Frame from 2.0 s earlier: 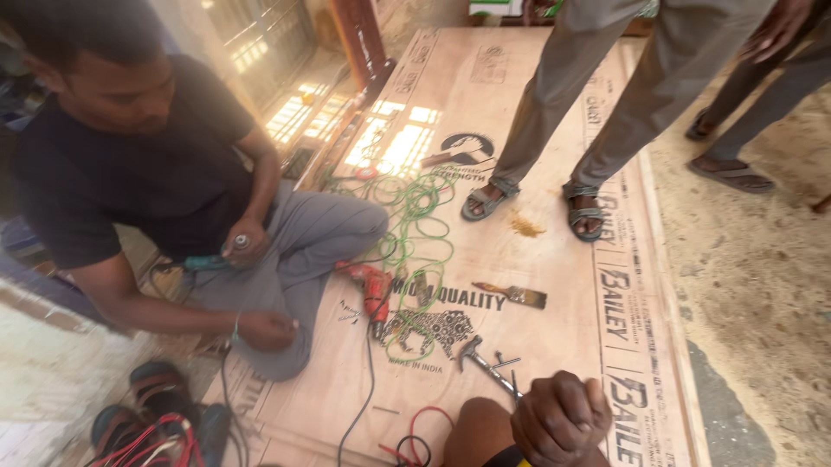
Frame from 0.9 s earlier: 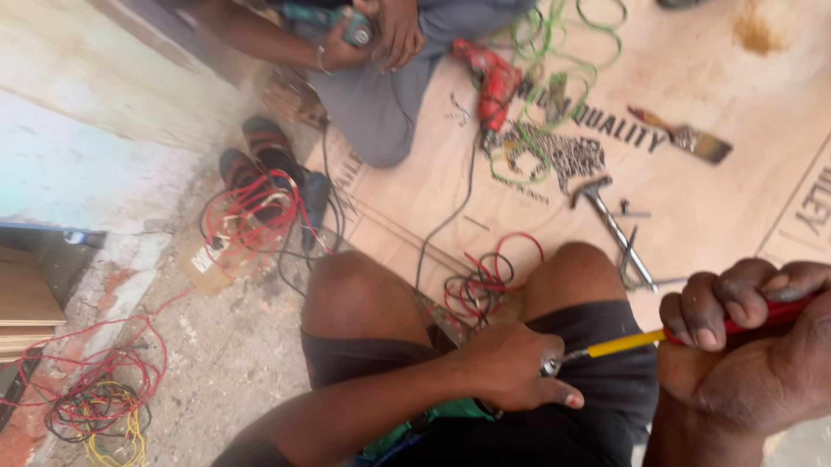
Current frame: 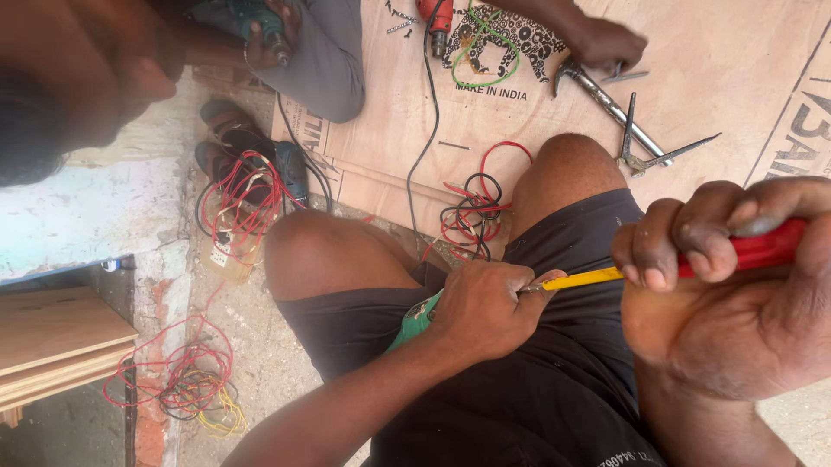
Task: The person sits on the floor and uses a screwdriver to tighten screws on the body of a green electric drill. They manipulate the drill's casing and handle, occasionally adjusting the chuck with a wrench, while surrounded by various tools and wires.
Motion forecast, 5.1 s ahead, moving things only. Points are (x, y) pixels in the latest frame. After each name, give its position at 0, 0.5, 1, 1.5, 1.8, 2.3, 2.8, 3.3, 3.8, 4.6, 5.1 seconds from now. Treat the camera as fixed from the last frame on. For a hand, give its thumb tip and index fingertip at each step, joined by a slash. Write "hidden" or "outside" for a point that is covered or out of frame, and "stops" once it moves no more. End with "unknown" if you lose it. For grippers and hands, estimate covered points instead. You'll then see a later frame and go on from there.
green electric drill: (423, 319) (422, 326) (424, 319) (428, 311) (434, 306) (434, 306) (431, 307) (431, 308) (430, 308) (455, 307) (449, 320)
red and yellow screwdriver: (636, 270) (633, 267) (630, 259) (617, 237) (644, 249) (626, 255) (632, 234) (642, 235) (588, 266) (650, 406) (683, 387)
left hand: (555, 284)/(513, 305) (565, 302)/(516, 315) (552, 285)/(521, 306) (550, 284)/(528, 299) (555, 278)/(518, 299) (553, 274)/(520, 298) (541, 269)/(517, 287) (538, 272)/(513, 289) (543, 282)/(519, 298) (560, 354)/(544, 338) (595, 346)/(557, 345)
right hand: outside/(732, 253) (820, 218)/(726, 255) (790, 204)/(716, 235) (759, 157)/(718, 214) (789, 235)/(731, 228) (799, 200)/(719, 217) (818, 193)/(716, 226) (785, 185)/(708, 227) (764, 191)/(701, 260) (679, 426)/(653, 382) (682, 379)/(667, 386)

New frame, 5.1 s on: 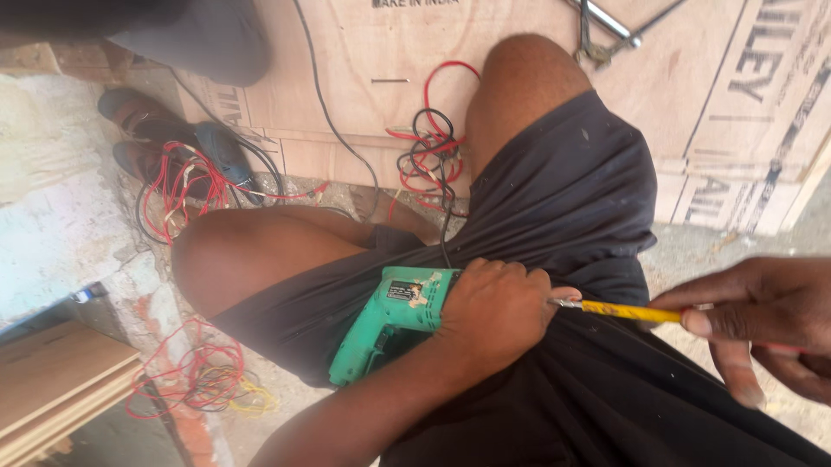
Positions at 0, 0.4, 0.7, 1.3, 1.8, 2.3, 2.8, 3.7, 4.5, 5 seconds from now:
green electric drill: (408, 304) (397, 306) (394, 299) (400, 297) (360, 286) (306, 110) (321, 96) (317, 96) (273, 97) (242, 88)
red and yellow screwdriver: (675, 317) (644, 302) (636, 298) (649, 290) (651, 268) (452, 126) (441, 85) (388, 42) (304, 48) outside
left hand: (572, 298)/(531, 304) (554, 285)/(518, 306) (546, 276)/(517, 297) (556, 278)/(530, 288) (475, 268)/(467, 261) (375, 107)/(381, 96) (381, 76)/(378, 63) (360, 64)/(363, 60) (330, 48)/(317, 57) (273, 13)/(268, 34)
right hand: (673, 311)/(658, 315) (656, 316)/(638, 308) (648, 317)/(623, 288) (666, 313)/(625, 277) (671, 283)/(643, 266) (461, 123)/(451, 118) (441, 77)/(440, 78) (384, 43)/(396, 43) (325, 57)/(306, 43) (153, 17)/outside

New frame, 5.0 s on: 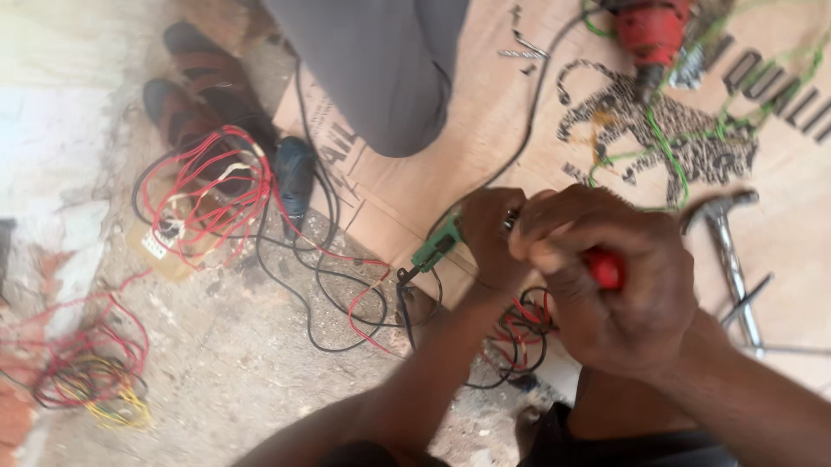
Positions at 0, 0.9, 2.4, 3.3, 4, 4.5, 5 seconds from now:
green electric drill: (448, 233) (432, 219) (431, 228) (454, 237) (486, 234) (492, 250) (506, 294)
red and yellow screwdriver: (584, 259) (537, 216) (477, 235) (689, 215) (659, 228) stops
left hand: (547, 201)/(522, 210) (526, 176)/(516, 207) (522, 186)/(507, 217) (532, 262)/(551, 240) (441, 257)/(427, 210) (444, 294)/(427, 274) (443, 319)/(431, 279)
right hand: (539, 256)/(571, 230) (578, 268)/(607, 228) (555, 271)/(524, 256) (603, 208)/(620, 204) (506, 255)/(509, 209) (515, 244)/(520, 209) (535, 350)/(543, 269)

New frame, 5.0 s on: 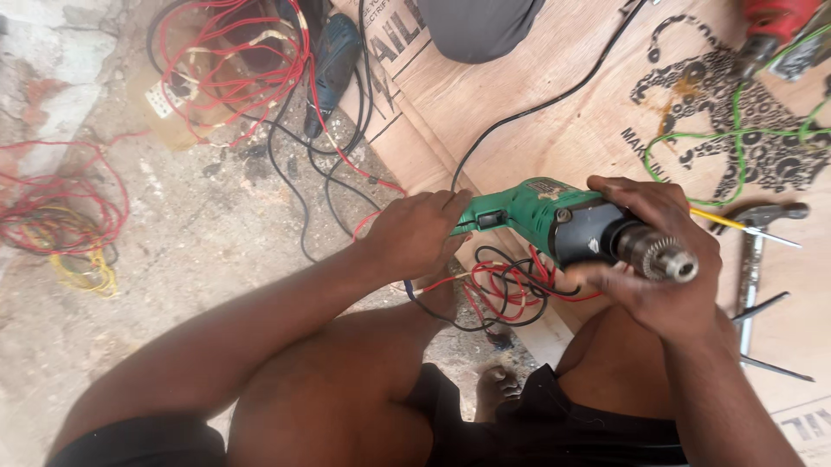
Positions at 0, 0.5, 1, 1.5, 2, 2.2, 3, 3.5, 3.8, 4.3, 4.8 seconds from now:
green electric drill: (552, 221) (552, 224) (518, 194) (526, 183) (527, 174) (529, 174) (536, 189) (526, 178) (525, 177) (536, 172) (542, 169)
left hand: (467, 239)/(467, 195) (496, 250)/(485, 232) (507, 244)/(507, 168) (513, 226)/(499, 151) (516, 213)/(499, 140) (516, 214)/(498, 141) (490, 155)/(514, 172) (503, 180)/(492, 156) (506, 180)/(497, 161) (517, 178)/(505, 157) (509, 213)/(500, 204)
right hand: (575, 277)/(617, 191) (554, 252)/(591, 180) (550, 234)/(585, 146) (569, 222)/(586, 136) (568, 195)/(573, 142) (570, 203)/(574, 141) (600, 212)/(575, 144) (575, 192)/(569, 149) (580, 198)/(570, 158) (586, 182)/(585, 166) (594, 174)/(592, 148)

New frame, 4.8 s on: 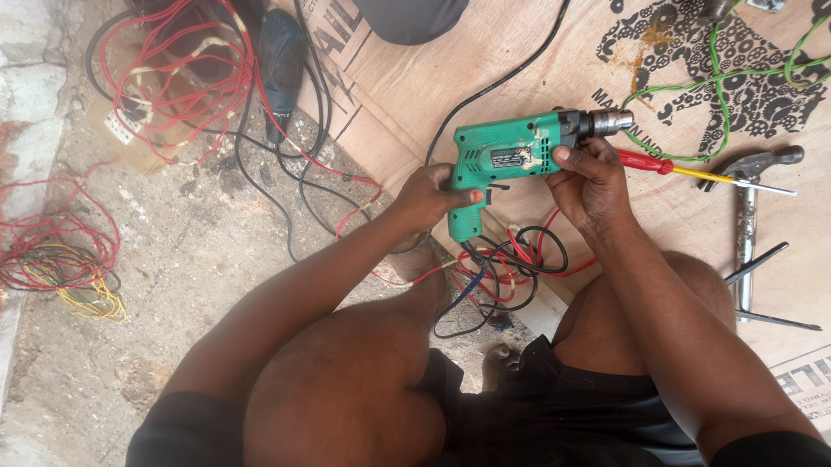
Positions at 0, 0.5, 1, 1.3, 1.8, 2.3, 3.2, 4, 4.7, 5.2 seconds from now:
green electric drill: (509, 149) (513, 146) (499, 147) (479, 143) (487, 151) (478, 163) (491, 122) (442, 226) (495, 201) (481, 192)
left hand: (480, 200)/(472, 190) (483, 194)/(472, 180) (483, 202)/(466, 171) (474, 207)/(461, 167) (462, 216)/(468, 195) (454, 218)/(457, 205) (478, 195)/(470, 183) (456, 295)/(441, 271) (514, 252)/(471, 243) (487, 221)/(421, 192)
right hand: (561, 150)/(559, 119) (565, 151)/(563, 118) (539, 157)/(549, 131) (525, 184)/(582, 93) (535, 181)/(557, 99) (578, 191)/(590, 138) outside outside outside (644, 191)/(639, 158)

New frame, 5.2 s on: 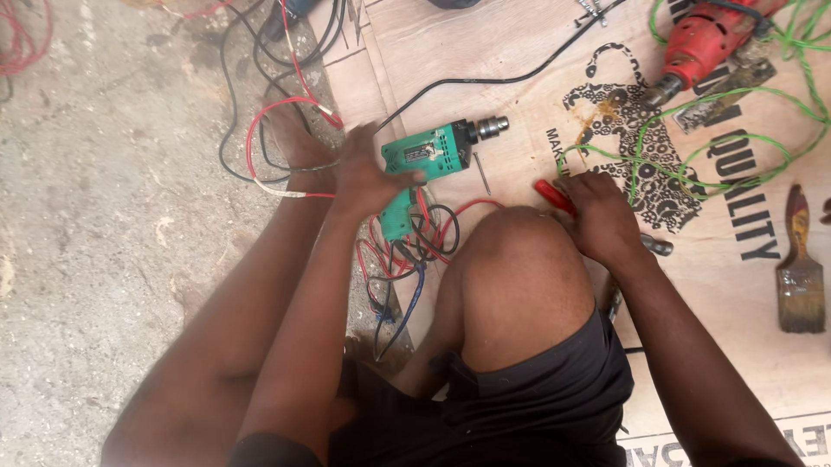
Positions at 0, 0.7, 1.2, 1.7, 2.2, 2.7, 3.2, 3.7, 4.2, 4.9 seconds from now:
green electric drill: (426, 153) (451, 154) (458, 162) (462, 165) (469, 162) (476, 163) (476, 164) (475, 163) (482, 161) (498, 217)
left hand: (418, 180)/(375, 125) (456, 190)/(447, 125) (462, 194)/(467, 125) (470, 204)/(451, 132) (455, 204)/(428, 171) (460, 198)/(427, 169) (458, 194)/(429, 170) (455, 194)/(427, 164) (463, 197)/(427, 133) (489, 282)/(492, 184)
right hand: (553, 211)/(560, 179) (524, 131)/(528, 114) (506, 112)/(508, 108) (530, 122)/(529, 136) (536, 144)/(538, 133) (512, 195)/(512, 128) (516, 197)/(516, 135) (512, 198)/(518, 135) (523, 172)/(554, 123) (550, 201)/(585, 177)

